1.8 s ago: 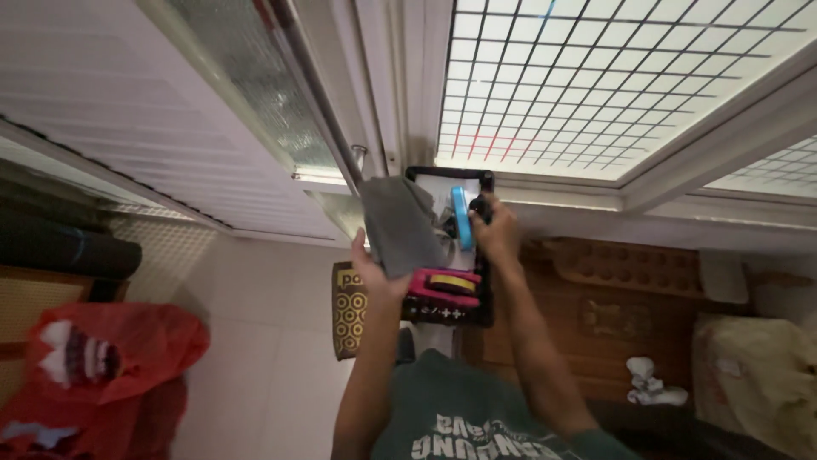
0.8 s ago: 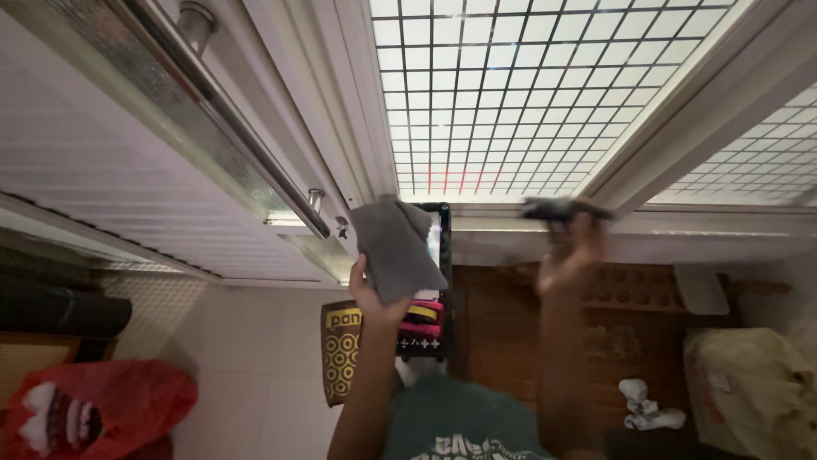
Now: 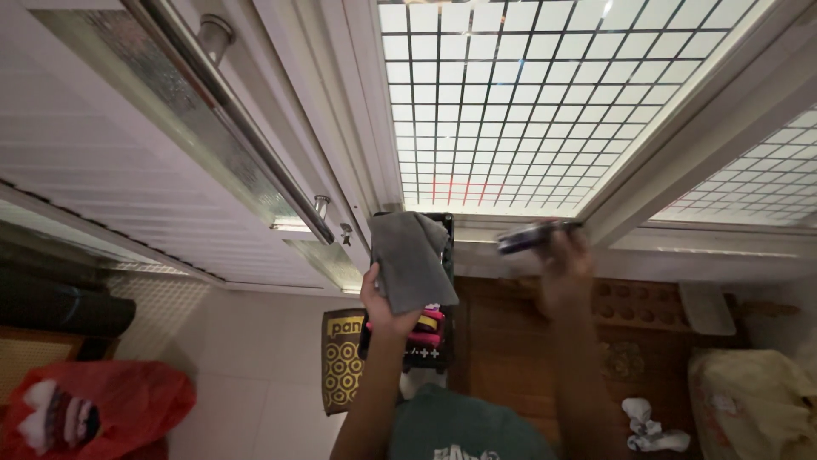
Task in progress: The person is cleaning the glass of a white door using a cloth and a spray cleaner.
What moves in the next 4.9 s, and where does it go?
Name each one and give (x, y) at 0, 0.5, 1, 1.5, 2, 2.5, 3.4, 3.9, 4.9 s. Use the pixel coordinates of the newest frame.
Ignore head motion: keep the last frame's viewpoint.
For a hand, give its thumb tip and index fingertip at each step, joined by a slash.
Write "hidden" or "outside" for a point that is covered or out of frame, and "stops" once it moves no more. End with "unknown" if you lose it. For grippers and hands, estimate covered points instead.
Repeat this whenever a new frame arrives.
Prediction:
grey cleaning cloth: (411, 259) (416, 260) (479, 264) (499, 244) (492, 261) (518, 253) (532, 246) stops
small black spray bottle: (536, 236) (587, 227) (504, 261) (487, 266) (445, 232) (397, 234) (404, 249) (406, 247) (404, 174)
left hand: (374, 264)/(399, 243) (379, 263)/(401, 242) (473, 254)/(485, 254) (489, 278)/(477, 244) (446, 230)/(446, 210) (433, 230)/(404, 202) (408, 229)/(386, 206) (380, 228)/(355, 217) (411, 163)/(389, 145)
right hand: (553, 236)/(546, 224) (627, 230)/(618, 215) (508, 267)/(507, 254) (488, 253)/(498, 247) (507, 248)/(504, 232) (533, 246)/(530, 230) (539, 261)/(559, 219) (538, 258)/(557, 220) (541, 261)/(563, 225)

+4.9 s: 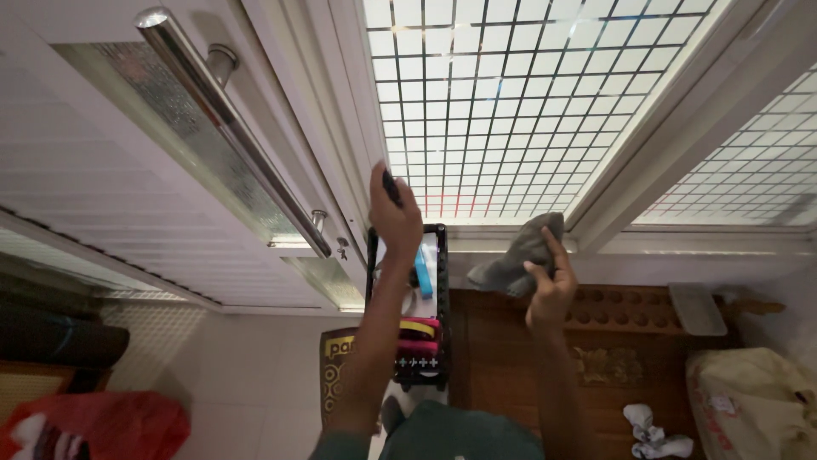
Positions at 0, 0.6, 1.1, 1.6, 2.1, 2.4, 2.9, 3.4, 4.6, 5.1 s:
grey cleaning cloth: (520, 256) (531, 256) (550, 258) (575, 264) (586, 267) (579, 265) (528, 261) (492, 256) (461, 270) (476, 238)
small black spray bottle: (392, 190) (412, 168) (473, 171) (532, 165) (554, 174) (479, 178) (393, 184) (404, 226) (415, 274) (408, 275)
left hand: (397, 179)/(376, 163) (419, 159)/(400, 139) (481, 163)/(469, 141) (539, 160)/(533, 138) (561, 164)/(558, 144) (492, 173)/(481, 150) (400, 176)/(379, 161) (412, 226)/(392, 206) (419, 281)/(415, 262) (471, 287)/(465, 235)
right hand: (526, 267)/(544, 232) (537, 266)/(556, 232) (556, 268)/(578, 236) (582, 272)/(606, 241) (593, 274)/(617, 242) (588, 271)/(608, 238) (534, 272)/(553, 237) (497, 266)/(510, 231) (462, 274)/(468, 245) (468, 264)/(488, 220)

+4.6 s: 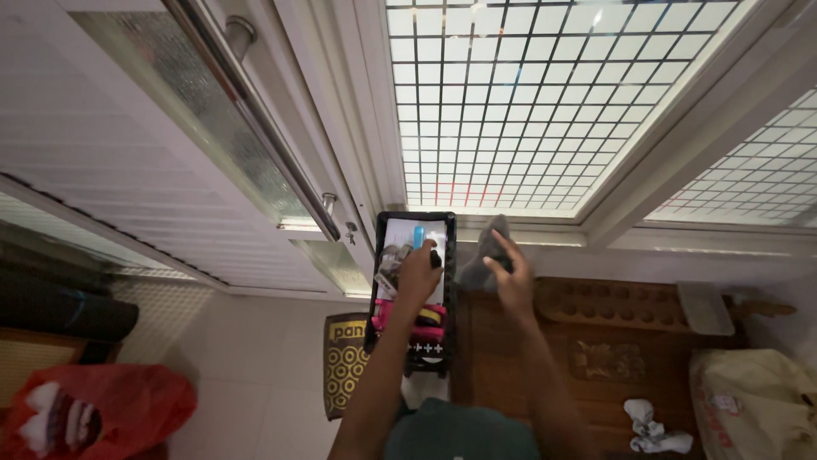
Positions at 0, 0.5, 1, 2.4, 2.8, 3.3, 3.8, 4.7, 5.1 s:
grey cleaning cloth: (484, 257) (503, 224) (493, 211) (431, 96) (428, 40) (430, 54) (422, 44) (466, 73) (432, 46)
left hand: (438, 267)/(434, 247) (496, 274)/(492, 220) (460, 198)/(478, 193) (425, 125)/(406, 98) (427, 101)/(423, 44) (437, 99)/(419, 54) (421, 95)/(412, 54) (462, 117)/(470, 70) (451, 108)/(422, 50)
right hand: (485, 260)/(492, 231) (493, 251)/(516, 206) (514, 236)/(544, 196) (433, 140)/(464, 90) (423, 97)/(419, 43) (426, 99)/(419, 68) (416, 93)/(414, 50) (459, 120)/(473, 71) (437, 97)/(426, 53)

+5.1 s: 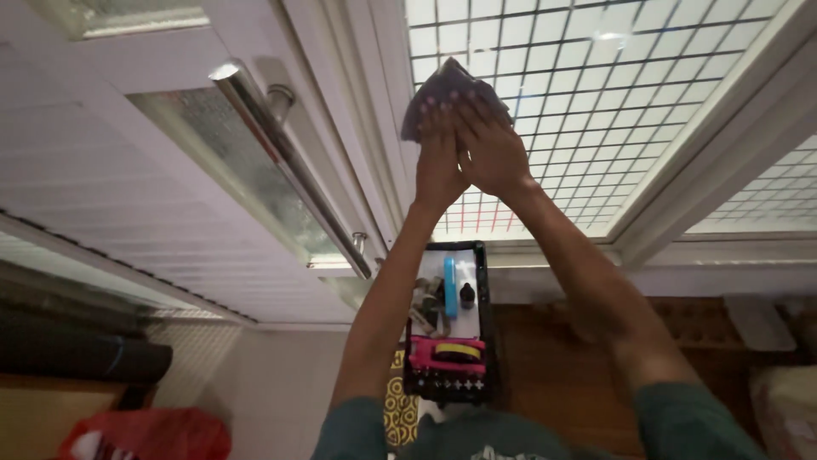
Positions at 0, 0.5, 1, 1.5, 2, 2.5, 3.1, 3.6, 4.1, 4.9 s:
grey cleaning cloth: (454, 98) (504, 152) (526, 81) (515, 140) (588, 141) (600, 146) (627, 166) (670, 113) (651, 172) (651, 164)
left hand: (476, 152)/(445, 103) (502, 195)/(503, 155) (526, 133)/(520, 83) (508, 185)/(502, 143) (577, 190)/(586, 143) (586, 190)/(594, 150) (607, 213)/(629, 177) (641, 175)/(670, 117) (630, 206)/(657, 169) (630, 203)/(658, 164)
right hand: (462, 144)/(450, 106) (495, 195)/(502, 154) (518, 131)/(531, 85) (503, 188)/(509, 148) (576, 178)/(593, 141) (575, 192)/(587, 152) (604, 214)/(630, 169) (645, 161)/(677, 119) (625, 209)/(667, 165) (627, 209)/(663, 164)

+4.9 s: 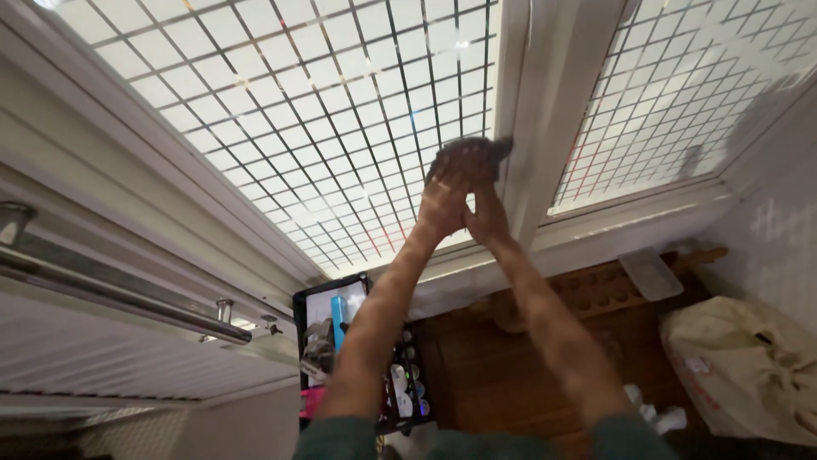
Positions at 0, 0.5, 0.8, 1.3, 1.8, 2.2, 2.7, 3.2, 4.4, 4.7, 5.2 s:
grey cleaning cloth: (468, 156) (458, 143) (423, 175) (469, 161) (412, 183) (438, 163) (360, 189) (377, 165) (285, 180) (304, 203) (308, 190)
left hand: (466, 196)/(473, 155) (458, 194)/(458, 165) (434, 214)/(426, 175) (469, 202)/(471, 166) (426, 222)/(416, 181) (443, 206)/(441, 164) (382, 236)/(367, 187) (393, 205)/(382, 159) (323, 218)/(287, 177) (340, 243)/(307, 205) (347, 230)/(311, 192)
right hand: (465, 203)/(476, 154) (452, 190)/(451, 151) (425, 218)/(426, 176) (462, 202)/(471, 160) (411, 224)/(410, 181) (431, 210)/(443, 160) (368, 236)/(363, 190) (367, 206)/(373, 162) (299, 232)/(274, 189) (322, 253)/(302, 208) (312, 237)/(303, 198)

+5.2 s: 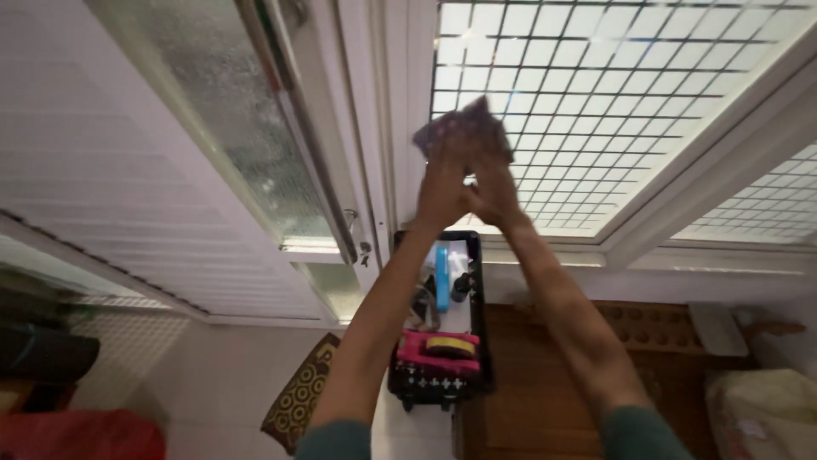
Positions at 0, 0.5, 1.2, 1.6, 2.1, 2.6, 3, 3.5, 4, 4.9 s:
grey cleaning cloth: (465, 130) (463, 152) (528, 153) (586, 161) (569, 162) (641, 163) (652, 160) (669, 123) (520, 113) (566, 93)
left hand: (478, 184)/(466, 133) (482, 203)/(473, 158) (515, 195)/(518, 148) (569, 202)/(586, 159) (556, 196)/(566, 159) (620, 206)/(644, 164) (625, 198)/(647, 161) (642, 166)/(661, 121) (525, 158)/(505, 114) (574, 144)/(554, 95)
right hand: (457, 177)/(457, 137) (468, 201)/(463, 159) (515, 194)/(525, 156) (571, 199)/(597, 157) (566, 201)/(580, 161) (621, 201)/(656, 161) (622, 193)/(657, 161) (636, 171)/(671, 131) (517, 164)/(522, 114) (571, 151)/(578, 97)

